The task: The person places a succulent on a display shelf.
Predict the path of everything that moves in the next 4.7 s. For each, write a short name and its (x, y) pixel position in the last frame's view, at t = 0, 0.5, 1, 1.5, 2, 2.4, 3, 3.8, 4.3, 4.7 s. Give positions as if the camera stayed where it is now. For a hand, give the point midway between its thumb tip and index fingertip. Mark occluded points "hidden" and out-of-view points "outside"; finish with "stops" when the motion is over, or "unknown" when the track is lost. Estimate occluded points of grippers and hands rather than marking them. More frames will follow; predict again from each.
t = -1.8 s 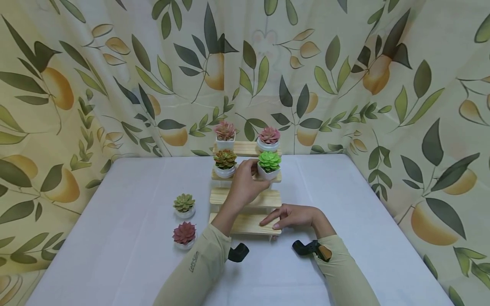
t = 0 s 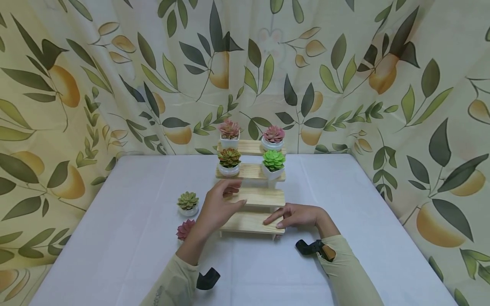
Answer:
left hand: (252, 191) (238, 198) (226, 204) (215, 211) (205, 216) (203, 219) (202, 223) (200, 231) stops

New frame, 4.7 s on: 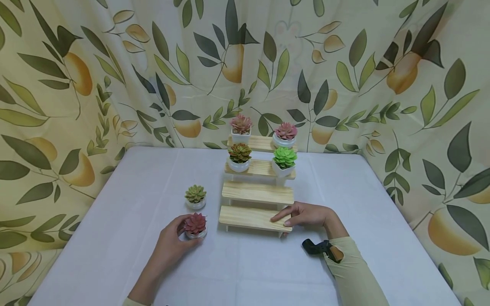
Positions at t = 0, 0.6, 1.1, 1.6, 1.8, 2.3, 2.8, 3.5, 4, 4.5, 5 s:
dark red succulent in round white pot: (195, 227) (195, 226) (195, 225) (197, 222) (198, 219) (209, 207) (215, 203) (217, 200) (221, 198) (226, 194) (229, 192)
left hand: (206, 227) (207, 227) (206, 226) (208, 222) (210, 219) (222, 207) (227, 204) (230, 200) (233, 198) (238, 195) (241, 193)

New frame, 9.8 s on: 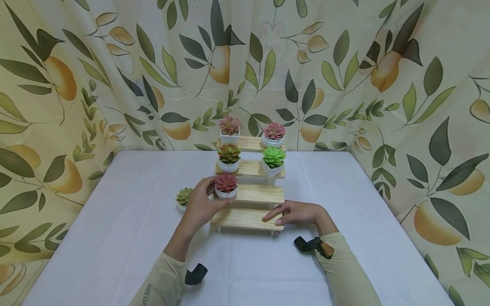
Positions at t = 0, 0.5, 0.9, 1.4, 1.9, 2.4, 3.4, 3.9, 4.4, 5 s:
left hand: (236, 188) (230, 189) (226, 190) (215, 190) (204, 191) (195, 191) (192, 195) stops

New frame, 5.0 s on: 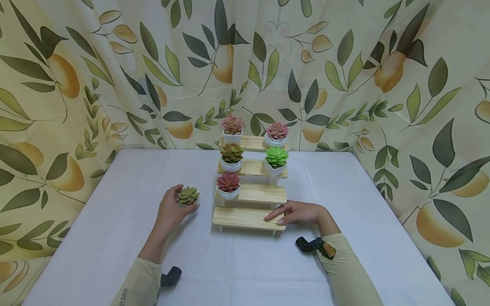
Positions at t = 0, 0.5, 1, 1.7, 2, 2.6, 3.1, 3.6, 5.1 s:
pale green succulent in white pot: (188, 198) (188, 198) (188, 199) (188, 199) (187, 198) (186, 197) (190, 200) (195, 205) (210, 215)
left hand: (198, 195) (198, 197) (198, 200) (198, 200) (198, 198) (198, 197) (201, 201) (208, 205) (223, 215)

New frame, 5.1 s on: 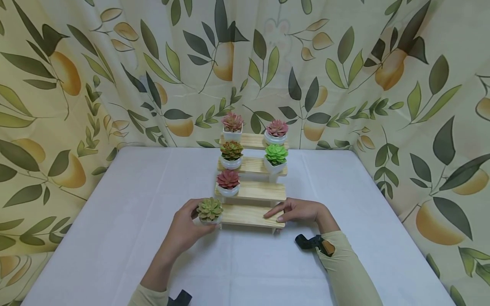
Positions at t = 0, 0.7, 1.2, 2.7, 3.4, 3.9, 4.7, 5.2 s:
pale green succulent in white pot: (210, 212) (222, 213) (230, 212) (257, 204) (262, 198) (267, 194) (270, 188) (272, 187)
left hand: (223, 212) (236, 215) (244, 214) (268, 205) (274, 200) (279, 195) (280, 190) (283, 190)

